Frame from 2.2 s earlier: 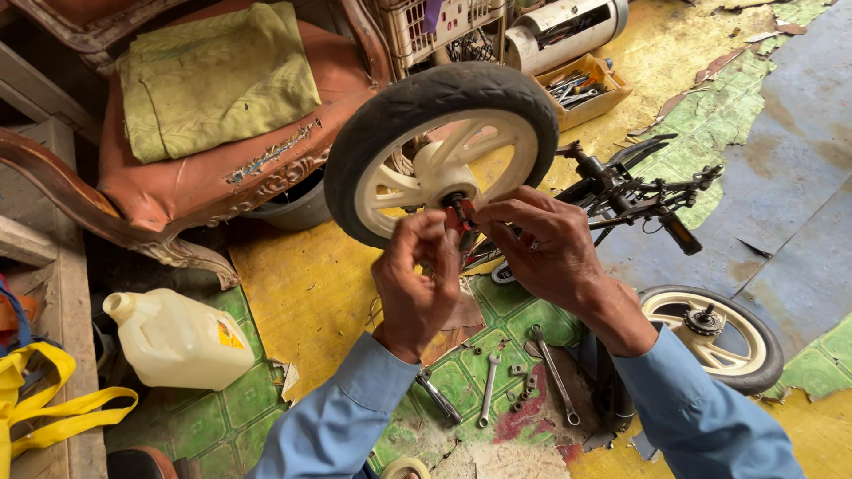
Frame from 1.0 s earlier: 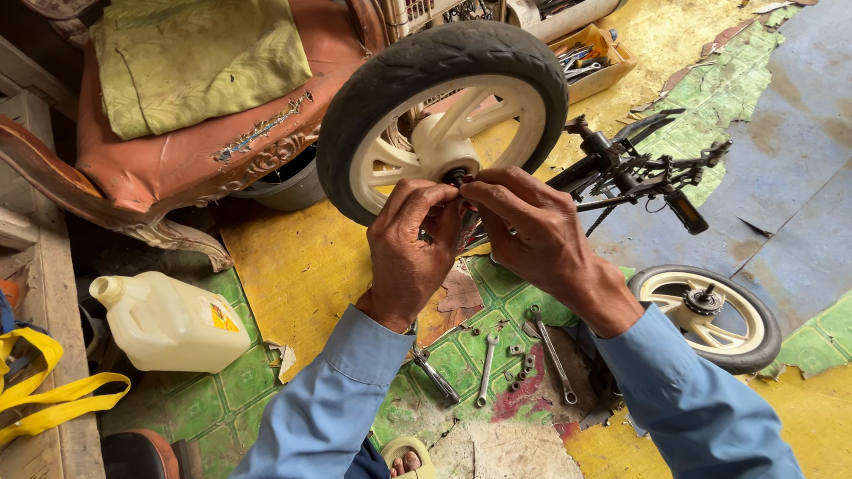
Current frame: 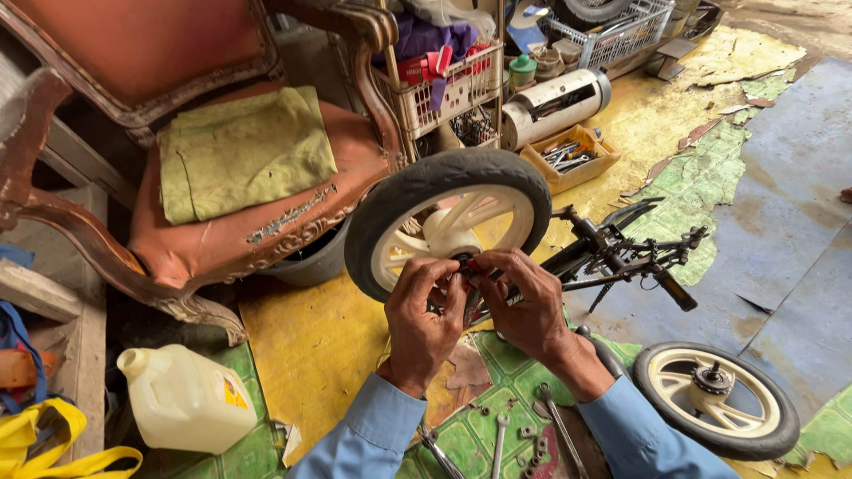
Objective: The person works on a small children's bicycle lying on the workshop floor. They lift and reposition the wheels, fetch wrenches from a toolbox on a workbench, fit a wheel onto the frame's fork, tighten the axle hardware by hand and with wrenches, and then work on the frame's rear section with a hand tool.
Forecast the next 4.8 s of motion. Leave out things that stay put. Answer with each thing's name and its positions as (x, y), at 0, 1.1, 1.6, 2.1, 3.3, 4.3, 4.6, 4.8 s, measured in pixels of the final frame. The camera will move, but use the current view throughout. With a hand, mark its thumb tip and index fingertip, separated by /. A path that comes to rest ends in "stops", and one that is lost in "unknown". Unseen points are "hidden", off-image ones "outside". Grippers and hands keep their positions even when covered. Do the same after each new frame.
small metal axle nut: hidden hidden hidden hidden hidden (509, 408) (498, 391) (499, 382)
right hand: (480, 278)/(479, 257) (474, 279)/(476, 261) (473, 278)/(475, 261) (519, 308)/(519, 306) (548, 460)/(527, 449) (510, 404)/(504, 401) (506, 392)/(498, 383) (509, 382)/(498, 374)

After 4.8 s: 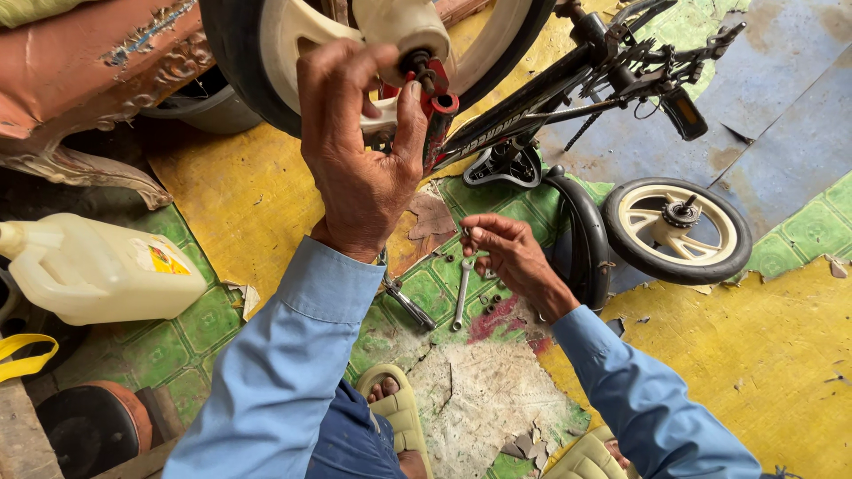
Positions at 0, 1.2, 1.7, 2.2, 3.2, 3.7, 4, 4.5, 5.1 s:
small metal axle nut: (466, 232) (471, 173) (454, 131) (432, 86) (435, 92) (433, 86) stops
left hand: (413, 82)/(392, 57) (409, 85)/(392, 32) (413, 91)/(407, 65) (418, 95)/(414, 71) (414, 92)/(413, 71) (394, 95)/(413, 66) (383, 91)/(409, 71) (284, 68)/(306, 58) (414, 83)/(413, 64)
right hand: (477, 231)/(465, 223) (476, 188)/(480, 160) (454, 148)/(461, 124) (438, 104)/(447, 83) (432, 101)/(446, 89) (431, 97)/(445, 81) (435, 101)/(443, 86) stops

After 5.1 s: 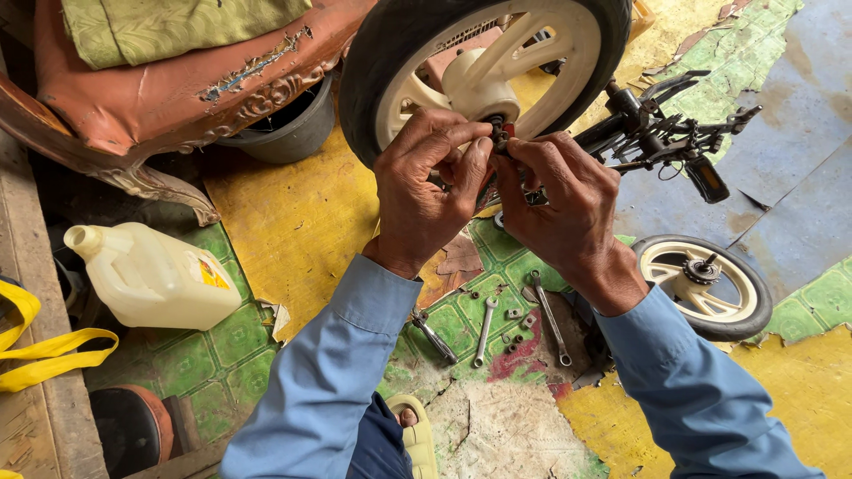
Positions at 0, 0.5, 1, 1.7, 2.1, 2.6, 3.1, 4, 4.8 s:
cream spoked wheel with black tire: (482, 73) (482, 73) (482, 73) (482, 73) (482, 73) (482, 73) (482, 73) (474, 80) (445, 21)
left hand: (486, 139)/(488, 124) (487, 140)/(487, 127) (489, 138)/(489, 125) (488, 137)/(488, 125) (487, 139)/(487, 127) (473, 134)/(475, 120) (431, 96)/(365, 56) (413, 92)/(362, 62) (352, 61)/(294, 43)
right hand: (504, 156)/(508, 145) (493, 157)/(507, 143) (499, 155)/(502, 139) (512, 167)/(511, 153) (526, 278)/(524, 275) (513, 334)/(520, 327) (550, 213)/(548, 203) (516, 157)/(502, 134) (518, 148)/(513, 136)

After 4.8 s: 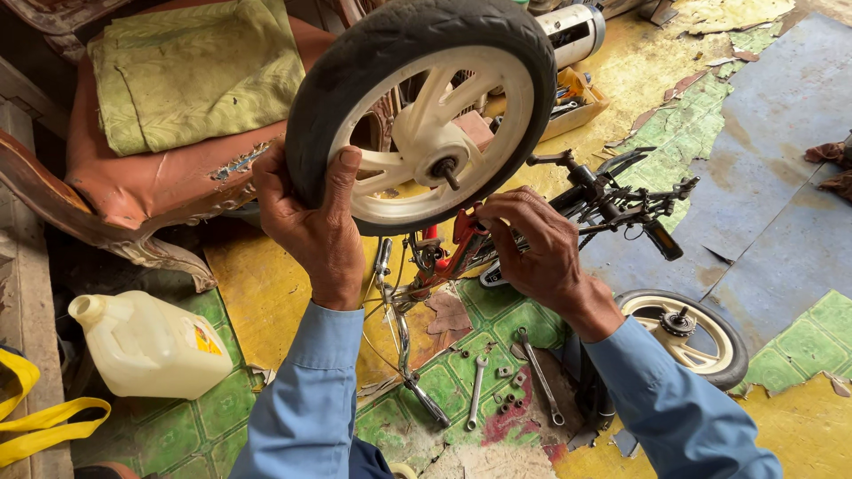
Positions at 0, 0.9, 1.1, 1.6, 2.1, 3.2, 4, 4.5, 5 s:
cream spoked wheel with black tire: (423, 122) (403, 154) (474, 197) (732, 313) (697, 333) outside (751, 465) stops
short black fender with wire stays: hidden hidden hidden hidden hidden (571, 360) (581, 337) (585, 338) (580, 349)
long curved black fender: (602, 336) (602, 336) (602, 336) (602, 336) (602, 336) (602, 336) (653, 334) (688, 352) (757, 365)
left hand: (349, 155)/(302, 142) (235, 206)/(230, 192) (278, 251)/(285, 223) (626, 316)/(574, 255) (697, 314)/(665, 277) (615, 410)/(604, 408) (604, 361)/(610, 356) (618, 367)/(625, 367) (577, 343)/(568, 344)
right hand: (489, 218)/(483, 209) (528, 306)/(517, 305) (524, 360)/(518, 354) (518, 409)/(521, 404) (744, 412)/(707, 375) (772, 457)/(768, 441) (615, 370)/(634, 337) (639, 371)/(670, 354) (702, 368)/(707, 374)

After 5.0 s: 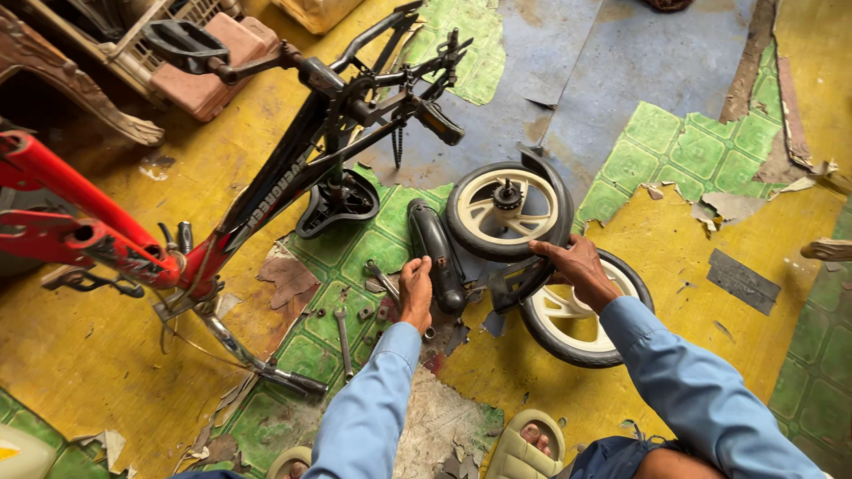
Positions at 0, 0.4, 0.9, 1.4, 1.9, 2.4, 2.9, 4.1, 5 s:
short black fender with wire stays: (435, 255) (435, 259) (428, 263) (429, 260) (372, 216) (357, 140) (361, 152) (32, 114) (120, 126)
long curved black fender: (559, 226) (590, 231) (589, 234) (555, 257) stops
left hand: (428, 252)/(425, 254) (429, 251)/(432, 250) (416, 250)/(420, 245) (409, 248)/(417, 239) (331, 219)/(345, 205) (313, 231)/(308, 199) (311, 231)/(318, 198) outside/(11, 159) unknown
right hand: (527, 239)/(538, 240) (558, 241)/(569, 248) (564, 243)/(593, 258) (499, 230)/(496, 224) (427, 178)/(423, 111) (435, 76)/(403, 64) (405, 112)/(394, 23) (169, 162)/outside (208, 79)/(221, 68)

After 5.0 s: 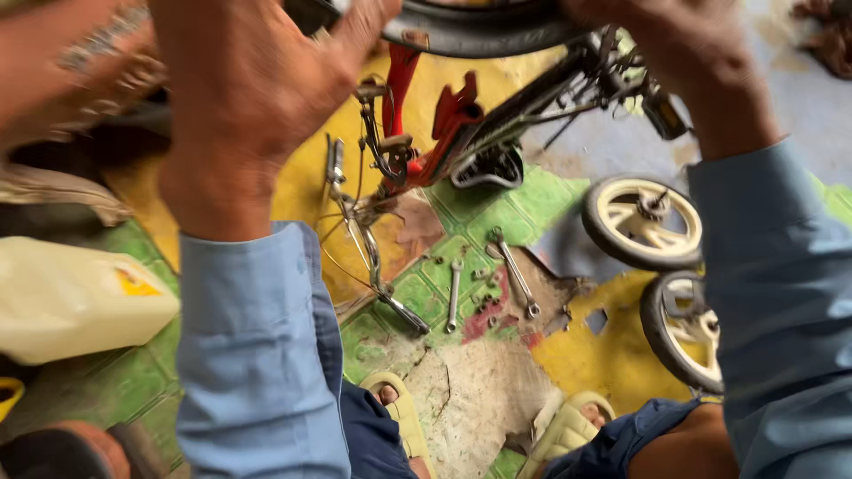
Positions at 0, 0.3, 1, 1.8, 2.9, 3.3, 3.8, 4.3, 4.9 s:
short black fender with wire stays: (466, 29) (472, 30) (457, 46) (452, 106) (465, 93) (464, 87) (472, 82) (530, 85) (535, 87)
right hand: (587, 9)/(585, 3) (570, 2)/outside (528, 10)/outside (494, 75)/(498, 21) (503, 44)/outside (514, 23)/outside (520, 24)/outside (575, 15)/outside (580, 19)/outside

